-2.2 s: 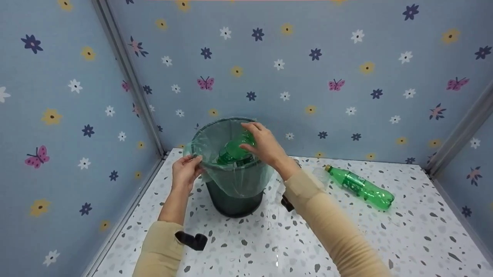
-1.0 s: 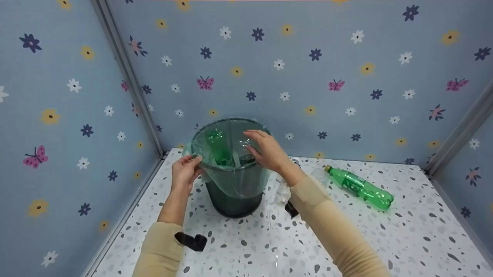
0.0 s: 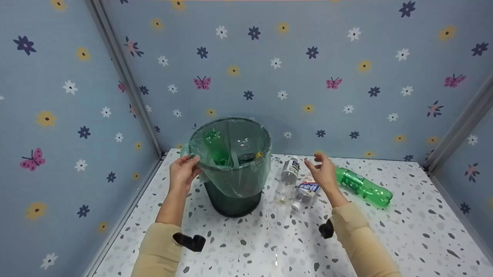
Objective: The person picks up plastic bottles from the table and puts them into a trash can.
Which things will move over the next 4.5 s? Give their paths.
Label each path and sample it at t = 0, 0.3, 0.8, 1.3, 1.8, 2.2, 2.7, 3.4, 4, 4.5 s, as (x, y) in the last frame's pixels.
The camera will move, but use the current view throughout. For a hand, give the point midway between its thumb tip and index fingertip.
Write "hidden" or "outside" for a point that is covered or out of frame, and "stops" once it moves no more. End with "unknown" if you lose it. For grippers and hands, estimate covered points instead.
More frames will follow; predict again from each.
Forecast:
large clear bottle with blue and red label: (307, 190) (307, 190) (307, 190) (309, 188) (306, 187) (310, 188) (315, 188) (314, 168) (297, 146) (273, 125)
right hand: (304, 154) (310, 163) (312, 176) (308, 182) (305, 185) (305, 187) (311, 189) (311, 169) (297, 149) (274, 129)

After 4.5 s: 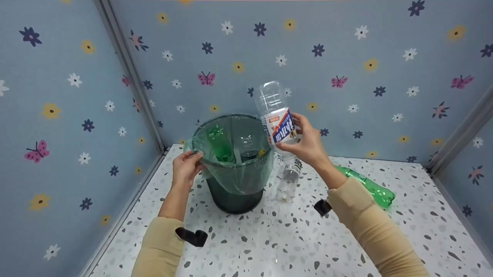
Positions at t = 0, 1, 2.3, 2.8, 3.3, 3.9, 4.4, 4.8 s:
large clear bottle with blue and red label: (279, 122) (234, 132) (245, 146) stops
right hand: (278, 127) (239, 132) (264, 134) (300, 145) (334, 165) (362, 182) (373, 193) (372, 196)

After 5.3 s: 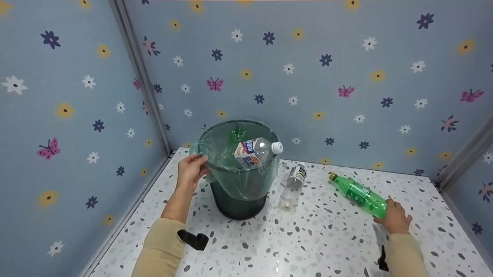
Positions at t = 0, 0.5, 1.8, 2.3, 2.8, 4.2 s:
green plastic soda bottle: (363, 197) (363, 199) (361, 169) (347, 152) (318, 138) (236, 144)
right hand: (375, 207) (374, 211) (371, 182) (365, 166) (338, 146) (239, 138)

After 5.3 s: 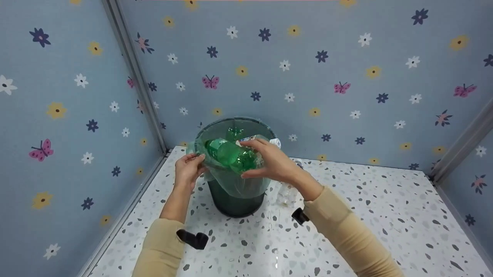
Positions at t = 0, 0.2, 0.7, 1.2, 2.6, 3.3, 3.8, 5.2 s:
small clear bottle with black and white label: (288, 192) (288, 192) (288, 192) (288, 192) (290, 182) (293, 184) (301, 181) (291, 127)
right hand: (236, 156) (248, 153) (282, 148) (291, 160) (287, 186) (291, 187) (300, 183) (299, 139)

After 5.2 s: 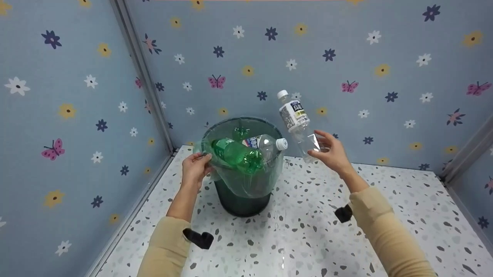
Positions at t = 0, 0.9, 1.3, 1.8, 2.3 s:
small clear bottle with black and white label: (299, 127) (264, 120) (251, 124) (250, 125) (254, 127)
right hand: (306, 138) (276, 122) (262, 121) (261, 120) (268, 121)

